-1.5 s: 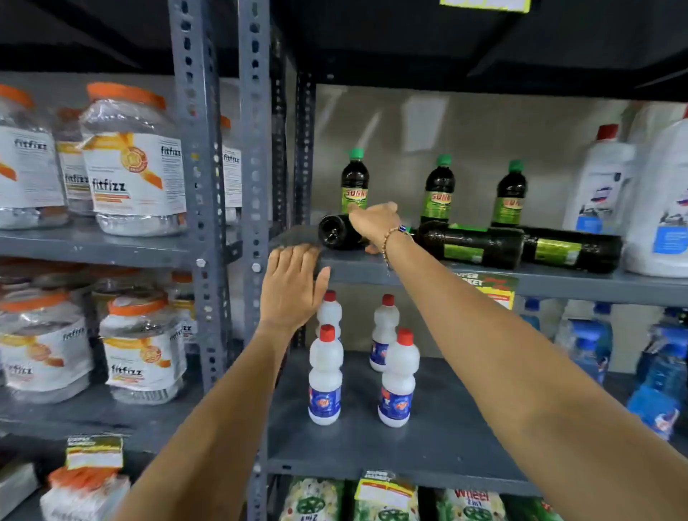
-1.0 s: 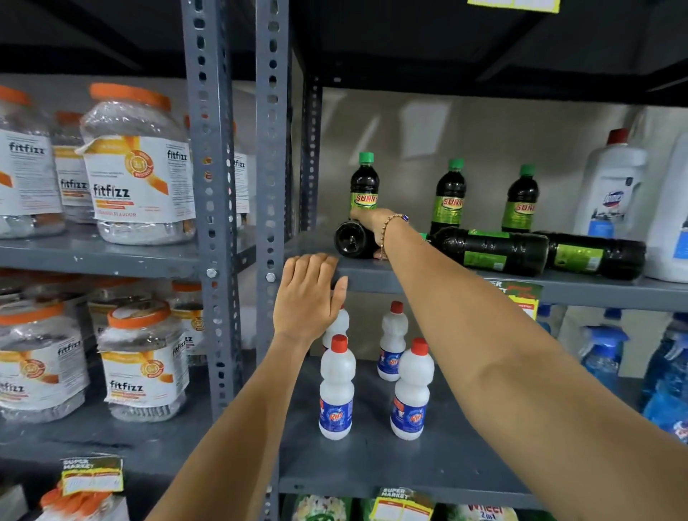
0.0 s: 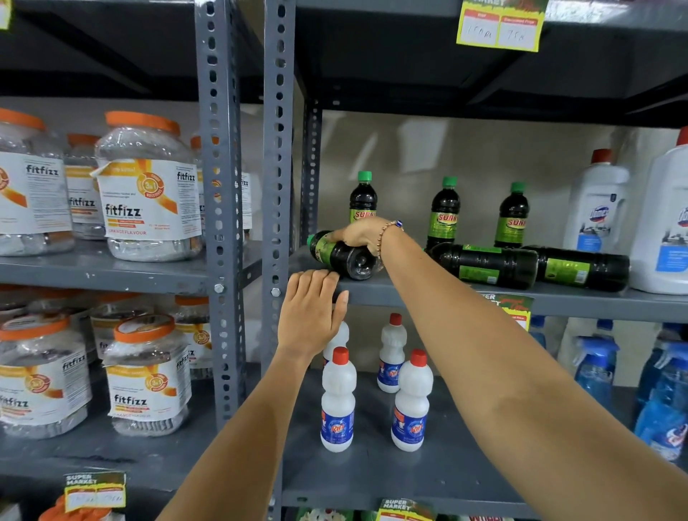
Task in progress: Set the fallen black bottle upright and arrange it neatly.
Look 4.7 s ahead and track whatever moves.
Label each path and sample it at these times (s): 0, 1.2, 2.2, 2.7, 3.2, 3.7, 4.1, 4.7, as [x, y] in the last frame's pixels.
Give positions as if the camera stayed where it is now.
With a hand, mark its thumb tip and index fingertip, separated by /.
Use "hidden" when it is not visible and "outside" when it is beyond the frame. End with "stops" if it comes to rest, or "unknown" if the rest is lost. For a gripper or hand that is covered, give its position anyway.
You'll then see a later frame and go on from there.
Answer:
black bottle with green cap: [340, 254] [353, 221] [357, 221] stops
left hand: [341, 287]/[329, 278] [340, 288]/[328, 278] [341, 288]/[327, 279] [341, 287]/[329, 278] [341, 288]/[329, 279] [341, 289]/[329, 279] [342, 289]/[330, 282] [357, 267]/[350, 258]
right hand: [330, 228]/[345, 243] [340, 251]/[365, 235] [331, 257]/[363, 241] [325, 251]/[349, 246] [334, 262]/[363, 246] [331, 263]/[370, 245] [330, 261]/[375, 243] [365, 261]/[370, 251]

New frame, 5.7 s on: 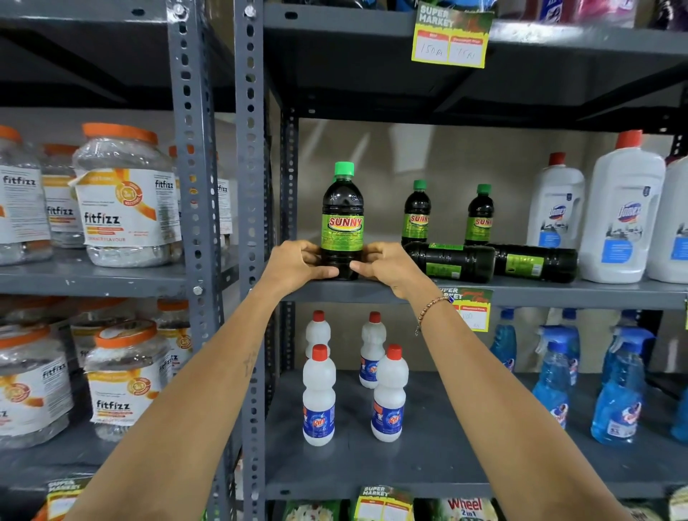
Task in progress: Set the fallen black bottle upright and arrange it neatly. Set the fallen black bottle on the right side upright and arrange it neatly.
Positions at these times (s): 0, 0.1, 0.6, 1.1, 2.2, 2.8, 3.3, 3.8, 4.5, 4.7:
black bottle with green cap: [446, 261] [446, 261] [446, 261] [438, 263] [434, 227] stops
left hand: [338, 274]/[322, 253] [338, 274]/[322, 253] [332, 263]/[316, 254] [414, 277]/[403, 272] [410, 283]/[393, 285] stops
right hand: [350, 269]/[358, 255] [351, 269]/[357, 255] [360, 265]/[368, 253] [424, 259]/[443, 241] [426, 232]/[443, 224] [428, 259]/[444, 236] [423, 257]/[440, 242] [426, 260]/[441, 244] [428, 264]/[437, 247] [426, 265]/[437, 248]

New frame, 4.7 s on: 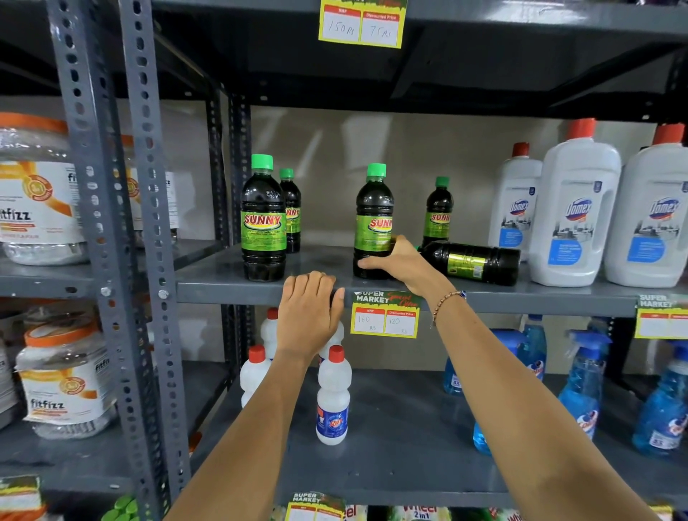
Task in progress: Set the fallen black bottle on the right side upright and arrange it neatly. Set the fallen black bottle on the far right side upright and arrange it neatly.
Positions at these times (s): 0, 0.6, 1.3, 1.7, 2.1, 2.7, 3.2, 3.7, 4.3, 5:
black bottle with green cap: [469, 262] [469, 262] [469, 262] [469, 262] [469, 262] [469, 262] [469, 262] [475, 261] [493, 227] [484, 228]
left hand: [336, 287]/[325, 285] [336, 289]/[326, 287] [372, 275]/[365, 266] [375, 277]/[371, 262] [377, 283]/[373, 265] [379, 285]/[364, 264] [443, 281]/[437, 288] [454, 292]/[436, 281] [454, 289]/[437, 286] [454, 291]/[438, 286]
right hand: [357, 266]/[376, 246] [352, 268]/[379, 244] [376, 269]/[382, 249] [382, 268]/[382, 250] [386, 271]/[386, 252] [386, 275]/[391, 252] [470, 245]/[463, 241] [456, 270]/[480, 247] [469, 230]/[485, 240] [456, 266]/[462, 246]

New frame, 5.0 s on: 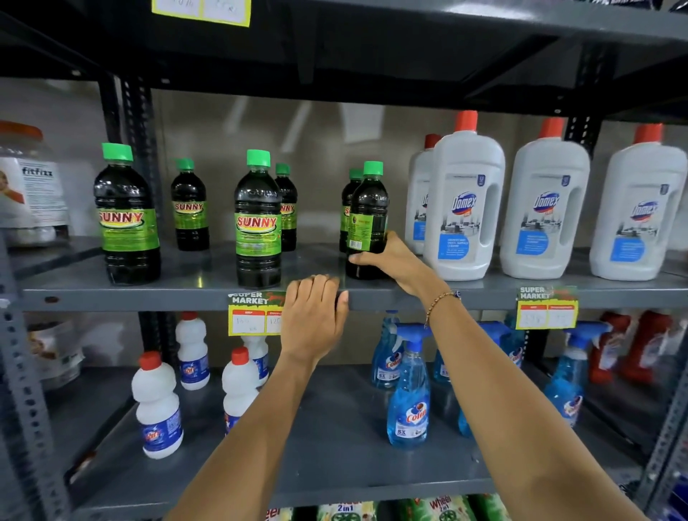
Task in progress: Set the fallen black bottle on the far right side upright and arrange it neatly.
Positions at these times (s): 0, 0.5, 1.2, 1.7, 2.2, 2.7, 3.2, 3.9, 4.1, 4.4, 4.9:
left hand: [339, 288]/[328, 284] [340, 288]/[329, 283] [339, 288]/[329, 284] [339, 288]/[328, 284] [339, 289]/[329, 284] [339, 289]/[330, 284] [341, 290]/[331, 284] [368, 253]/[325, 229] [362, 268]/[357, 251] [365, 268]/[355, 248] [369, 271]/[357, 250]
right hand: [345, 262]/[363, 241] [355, 272]/[371, 244] [356, 274]/[374, 243] [356, 272]/[375, 241] [350, 277]/[369, 244] [341, 270]/[367, 246] [345, 270]/[374, 244] [369, 261]/[388, 236] [367, 265]/[372, 247] [368, 266]/[373, 248] [376, 270]/[377, 251]

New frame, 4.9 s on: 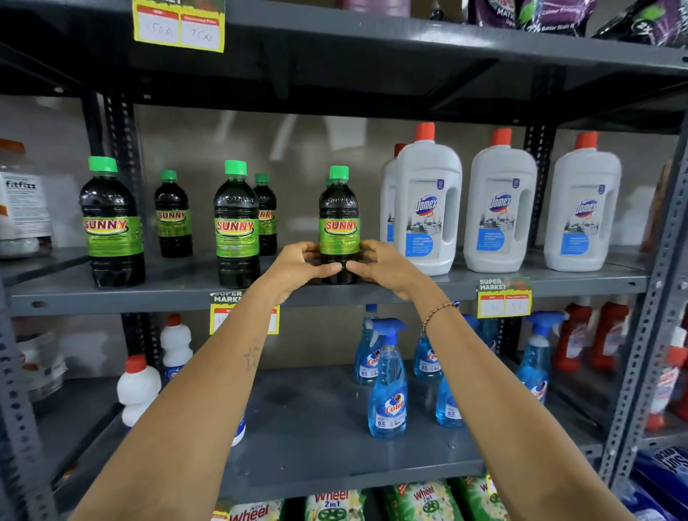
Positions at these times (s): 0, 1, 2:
left hand: [341, 269]/[331, 250] [260, 246]/[251, 246] [230, 265]/[225, 252]
right hand: [348, 268]/[350, 251] [312, 250]/[313, 247] [243, 279]/[256, 257]

